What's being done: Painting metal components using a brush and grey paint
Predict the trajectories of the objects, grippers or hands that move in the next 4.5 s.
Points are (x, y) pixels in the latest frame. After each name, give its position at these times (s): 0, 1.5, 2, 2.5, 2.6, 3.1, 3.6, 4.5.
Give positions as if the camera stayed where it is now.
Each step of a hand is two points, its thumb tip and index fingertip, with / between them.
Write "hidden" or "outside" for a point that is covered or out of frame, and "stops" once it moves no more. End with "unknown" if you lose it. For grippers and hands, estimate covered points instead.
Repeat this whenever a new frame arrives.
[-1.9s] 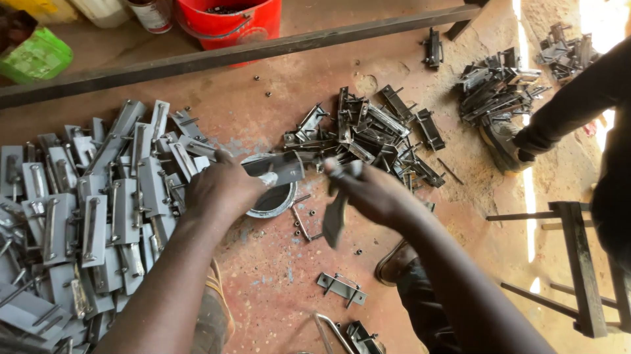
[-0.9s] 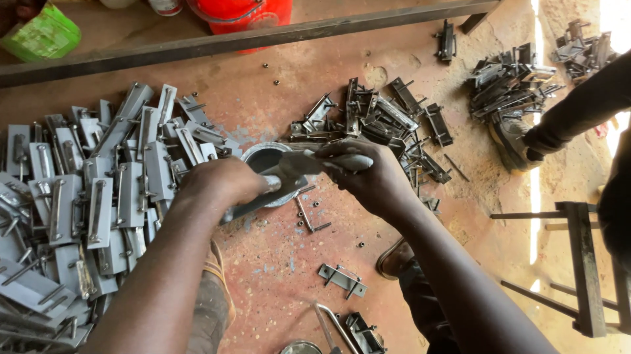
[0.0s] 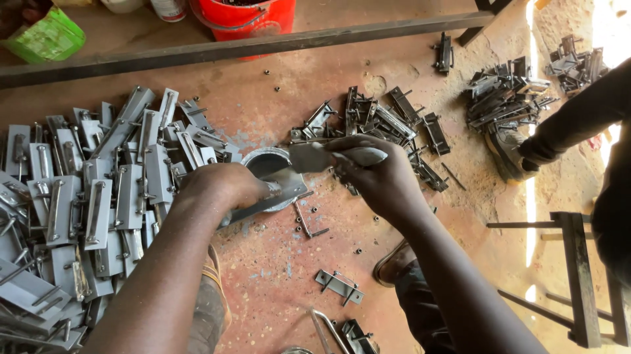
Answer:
paintbrush: (335, 156) (357, 149) (352, 148) (330, 197) (318, 209) (309, 213) (402, 187) (366, 200)
metal angle bracket: (268, 197) (255, 102) (246, 113) (251, 183) (254, 176) (258, 136) (284, 127) (293, 128)
two-bolt U-clamp: (305, 219) (305, 219) (305, 219) (305, 219) (305, 219) (334, 187) (387, 131) (343, 140)
left hand: (256, 190)/(237, 198) (262, 135)/(217, 61) (258, 133)/(198, 72) (232, 187)/(213, 180) (234, 184)/(219, 182) (254, 135)/(251, 169) (269, 110)/(288, 143) (281, 116)/(294, 145)
right hand: (331, 163)/(326, 148) (369, 135)/(371, 140) (363, 129)/(363, 143) (329, 209)/(340, 208) (312, 219)/(323, 223) (310, 222)/(315, 219) (391, 140)/(390, 145) (347, 157)/(341, 165)

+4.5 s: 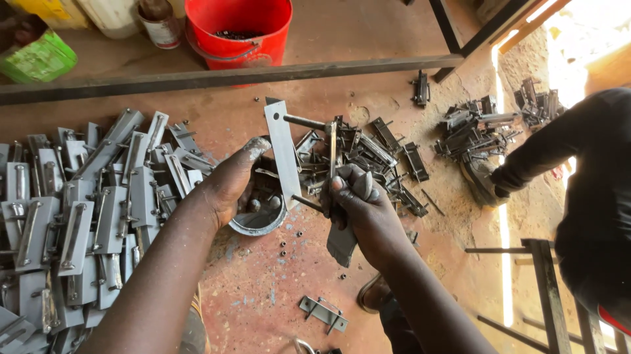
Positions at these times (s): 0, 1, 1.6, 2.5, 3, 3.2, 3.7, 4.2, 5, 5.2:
paintbrush: (350, 221) (332, 220) (335, 221) (337, 220) (334, 220) (336, 223) (331, 242) (274, 261) (188, 289) (251, 275)
metal angle bracket: (282, 152) (280, 162) (275, 161) (289, 168) (297, 178) (297, 191) (292, 236) (254, 235) (105, 283) hidden
two-bolt U-clamp: (329, 165) (306, 180) (303, 182) (308, 188) (299, 185) (298, 193) (285, 239) (239, 242) hidden hidden
left hand: (272, 141)/(282, 168) (283, 150)/(277, 164) (263, 151)/(258, 160) (278, 163)/(284, 172) (294, 171)/(294, 217) (275, 163)/(273, 208) (281, 175)/(259, 177) (307, 217)/(305, 215) (176, 145)/(184, 141) (269, 154)/(276, 160)
right hand: (333, 181)/(327, 188) (301, 191)/(305, 196) (302, 193)/(306, 192) (296, 194)/(301, 164) (288, 197)/(294, 178) (286, 199)/(296, 189) (288, 220)/(295, 224) (240, 245)/(252, 253) (109, 283)/(132, 281) (230, 267)/(236, 271)

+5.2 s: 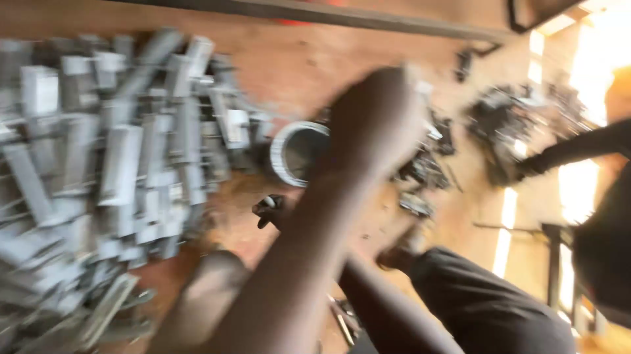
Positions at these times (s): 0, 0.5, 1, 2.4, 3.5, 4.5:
paintbrush: (300, 225) (405, 213) hidden (449, 207) (424, 202) (439, 198)
metal angle bracket: hidden hidden hidden (412, 152) (397, 145) (364, 155)
two-bolt U-clamp: hidden hidden hidden (362, 156) (348, 143) (359, 140)
left hand: (407, 101)/(404, 110) (417, 126)/(423, 126) (411, 131)/(406, 134) (430, 130)/(424, 132) (385, 150)/(378, 147) (370, 132)/(367, 131)
right hand: (277, 215)/(283, 220) (406, 176)/(404, 178) (400, 165)/(403, 156) (442, 155)/(431, 151) (406, 164)/(417, 152) (422, 152)/(418, 149)

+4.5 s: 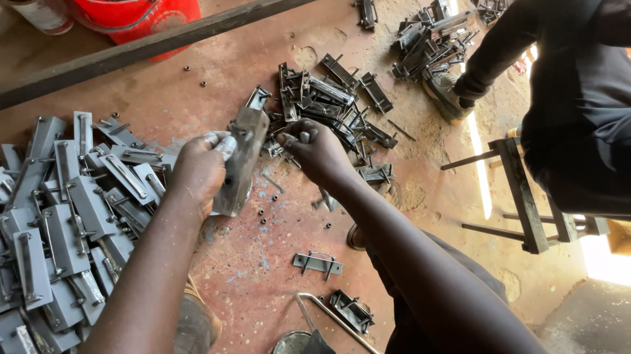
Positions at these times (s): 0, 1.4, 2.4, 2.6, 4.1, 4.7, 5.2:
paintbrush: (319, 177) (319, 139) (214, 166) (212, 160) (227, 107) (247, 94) (275, 79)
metal angle bracket: (242, 162) (211, 95) (71, 81) (79, 75) (186, 134) (185, 132) (192, 125)
two-bolt U-clamp: (279, 136) (342, 251) stops
left hand: (232, 139)/(236, 138) (192, 128)/(196, 128) (57, 108)/(68, 91) (53, 105)/(67, 95) (159, 142)/(166, 139) (133, 127)/(137, 132) (146, 124)/(150, 123)
right hand: (276, 142)/(280, 138) (338, 73)/(315, 89) (213, 171)/(213, 168) (228, 164)/(219, 161) (239, 91)/(249, 95) (262, 80)/(271, 84) (279, 73)/(279, 72)

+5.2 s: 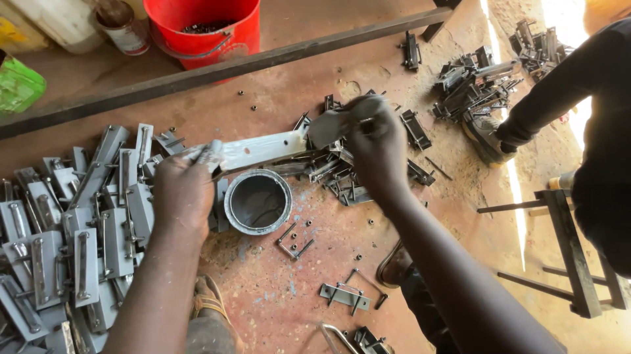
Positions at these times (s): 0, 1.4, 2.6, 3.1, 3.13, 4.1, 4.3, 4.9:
paintbrush: (343, 118) (298, 128) (343, 103) (290, 139) (302, 128) (284, 149) (334, 113) (313, 125)
metal angle bracket: (256, 151) (262, 134) (258, 144) (243, 140) (244, 142) (267, 135) (262, 144) (271, 147)
left hand: (218, 148)/(220, 147) (211, 146)/(219, 154) (211, 148)/(220, 155) (193, 153)/(202, 159) (195, 151)/(203, 157) (214, 149)/(225, 152) (214, 148)/(220, 153) (238, 140)/(241, 139)
right hand: (348, 112)/(348, 112) (311, 125)/(308, 118) (357, 100)/(355, 94) (296, 151)/(293, 148) (312, 137)/(309, 131) (303, 141)/(294, 140) (348, 109)/(343, 101) (329, 108)/(329, 107)

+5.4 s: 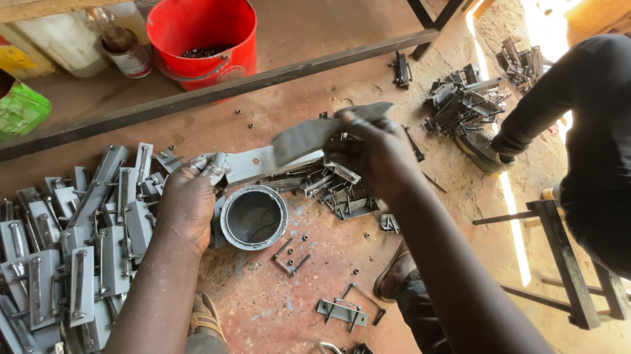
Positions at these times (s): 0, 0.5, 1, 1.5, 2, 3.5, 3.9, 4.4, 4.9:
paintbrush: (327, 129) (361, 118) (302, 143) (374, 114) (376, 108) (338, 142) (293, 158) (338, 130) (267, 172)
metal angle bracket: (264, 162) (262, 158) (272, 163) (231, 192) (259, 172) (263, 168) (265, 176) (261, 172) (265, 191)
left hand: (229, 157)/(233, 157) (219, 153)/(224, 150) (242, 159)/(247, 158) (201, 189)/(206, 197) (234, 186)/(232, 180) (230, 177)/(230, 175) (238, 181)/(241, 180) (221, 177)/(221, 175) (243, 185)/(249, 185)
right hand: (343, 116)/(341, 117) (376, 104)/(374, 107) (314, 128)/(316, 129) (382, 103)/(386, 104) (385, 96)/(386, 100) (333, 135)/(337, 137) (290, 159)/(290, 154) (344, 126)/(343, 122) (260, 179)/(260, 180)

